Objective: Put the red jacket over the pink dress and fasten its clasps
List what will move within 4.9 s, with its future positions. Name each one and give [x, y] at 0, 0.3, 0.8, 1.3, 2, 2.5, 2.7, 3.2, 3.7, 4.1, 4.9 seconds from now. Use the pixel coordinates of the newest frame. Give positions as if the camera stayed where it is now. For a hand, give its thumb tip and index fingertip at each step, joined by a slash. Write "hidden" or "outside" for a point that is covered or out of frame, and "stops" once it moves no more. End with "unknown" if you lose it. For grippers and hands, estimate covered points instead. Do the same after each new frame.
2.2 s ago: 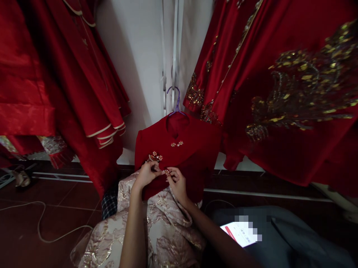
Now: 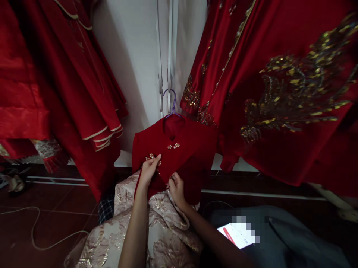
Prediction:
red jacket with gold clasps: [175, 156] [177, 156] [178, 156] [179, 162] [144, 168] [138, 174] stops
pink brocade dress: [158, 223] [158, 223] [158, 223] [158, 223] [165, 204] [168, 199] [166, 200] [166, 206] [165, 204] [165, 204] [169, 203]
left hand: [162, 156]/[163, 161] [177, 148]/[176, 146] [177, 146]/[177, 146] [152, 139]/[152, 127] [135, 157]/[136, 156] [148, 131]/[148, 135] [140, 133]/[140, 138] [164, 151]/[164, 153] [175, 153]/[175, 156] [177, 155]/[177, 157] [186, 153]/[188, 155]
right hand: [170, 180]/[169, 181] [170, 180]/[169, 180] [171, 181]/[170, 179] [170, 138]/[183, 133] [199, 136]/[209, 140] [205, 131]/[202, 131] [211, 127]/[210, 128] [209, 155]/[208, 157] [228, 133]/[227, 133] [227, 133]/[227, 133] [213, 124]/[211, 124]

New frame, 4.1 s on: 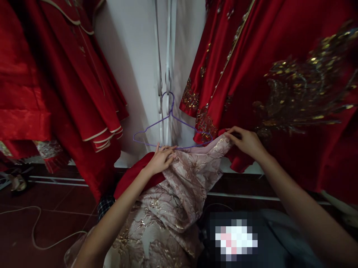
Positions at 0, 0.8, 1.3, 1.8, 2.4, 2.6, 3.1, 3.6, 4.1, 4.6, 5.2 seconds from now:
red jacket with gold clasps: [133, 176] [133, 176] [133, 176] [133, 176] [133, 176] [137, 181] [137, 182] [137, 179] [137, 177] hidden [152, 161]
pink brocade dress: [163, 207] [168, 206] [168, 204] [168, 204] [167, 203] [168, 203] [168, 204] [169, 202] [170, 201] [173, 205] [163, 212]
left hand: [176, 157]/[176, 159] [185, 156]/[187, 158] [140, 148]/[141, 150] [140, 145]/[141, 145] [142, 145]/[143, 140] [140, 167]/[140, 157] [136, 169]/[135, 166] [127, 164]/[128, 160] [133, 156]/[133, 156] [158, 124]/[157, 126] [150, 133]/[148, 136]
right hand: [226, 136]/[227, 136] [212, 127]/[210, 126] [210, 126]/[209, 126] [210, 125]/[209, 126] [207, 128]/[207, 129] [206, 128]/[207, 130] [207, 129]/[207, 130] [206, 129]/[207, 130] [206, 129]/[207, 131] [203, 139]/[206, 141] [175, 146]/[171, 147]

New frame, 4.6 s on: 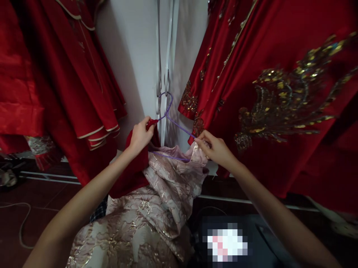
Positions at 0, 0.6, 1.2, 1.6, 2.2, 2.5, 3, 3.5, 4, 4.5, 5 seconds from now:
red jacket with gold clasps: [133, 167] [132, 163] [136, 163] [139, 158] [154, 143] [159, 144] [160, 144] [166, 142] [168, 143] [166, 143] [169, 142]
pink brocade dress: [158, 207] [148, 215] stops
left hand: [153, 125]/[152, 127] [145, 134]/[143, 137] [151, 133]/[150, 137] [151, 132]/[150, 137] [152, 134]/[152, 139] [152, 135]/[152, 139] [152, 136]/[151, 141] [154, 136]/[150, 140] [154, 136]/[150, 141] [153, 136]/[151, 140] [159, 148]/[160, 148]
right hand: [196, 142]/[199, 145] [169, 148]/[166, 149] [178, 132]/[173, 126] [204, 133]/[200, 128] [214, 145]/[211, 139] [222, 159]/[218, 148] [178, 146]/[181, 143] [209, 166]/[210, 159] [203, 202]/[193, 196] [184, 146]/[188, 136] [181, 141]/[182, 140]

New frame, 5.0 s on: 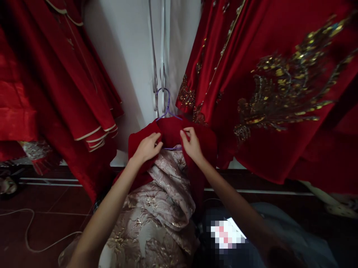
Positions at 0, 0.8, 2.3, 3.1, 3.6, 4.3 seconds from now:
red jacket with gold clasps: [171, 137] [171, 144] [173, 145] [171, 150] [174, 153] [172, 153]
left hand: [160, 144]/[160, 144] [163, 156]/[164, 153] [148, 169]/[148, 162] [165, 165]/[163, 160] [149, 167]/[143, 162] [145, 164]/[143, 158]
right hand: [181, 135]/[182, 135] [168, 153]/[168, 148] [175, 177]/[170, 161] [177, 166]/[177, 159] [156, 161]/[151, 157] [151, 160]/[148, 154]

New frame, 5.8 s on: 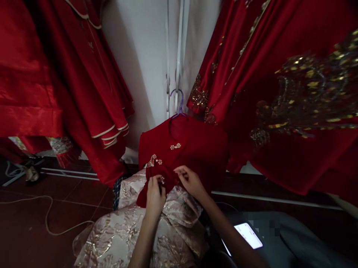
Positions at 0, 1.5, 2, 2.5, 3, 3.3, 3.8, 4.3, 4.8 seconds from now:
left hand: [161, 186]/[162, 176] [164, 184]/[163, 181] [171, 187]/[172, 183] [172, 189]/[174, 187] [164, 188]/[163, 182] [169, 189]/[169, 185] [171, 187]/[172, 184] stops
right hand: [178, 174]/[174, 172] [169, 179]/[167, 177] [175, 184]/[173, 182] [177, 186]/[177, 182] [181, 189]/[181, 183] [176, 188]/[177, 183] stops

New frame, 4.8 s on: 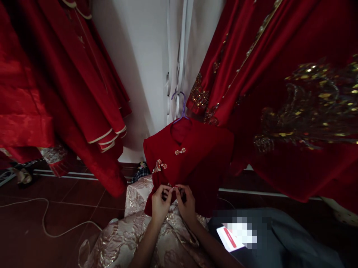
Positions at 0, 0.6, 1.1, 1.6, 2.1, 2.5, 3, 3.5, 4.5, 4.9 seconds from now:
red jacket with gold clasps: [187, 161] [187, 161] [187, 160] [188, 161] [188, 163] [188, 161] [184, 140] [186, 134] [145, 171] [140, 187]
pink brocade dress: [166, 238] [166, 238] [166, 238] [166, 238] [166, 238] [166, 238] [166, 238] [166, 238] [179, 216] [177, 212]
left hand: [172, 191]/[172, 191] [164, 168]/[166, 166] [165, 167]/[164, 166] [170, 162]/[171, 158] [184, 153]/[184, 152] [172, 147]/[168, 138] [158, 150]/[147, 137] [148, 148]/[148, 139] [135, 140]/[138, 141] [140, 168]/[140, 161]
right hand: [178, 190]/[176, 187] [184, 194]/[182, 192] [182, 193]/[180, 191] [182, 195]/[181, 193] [182, 196]/[181, 193] [183, 156]/[181, 148] [197, 142]/[208, 135] [211, 132]/[217, 137] [218, 140]/[216, 144] [222, 134]/[218, 138]

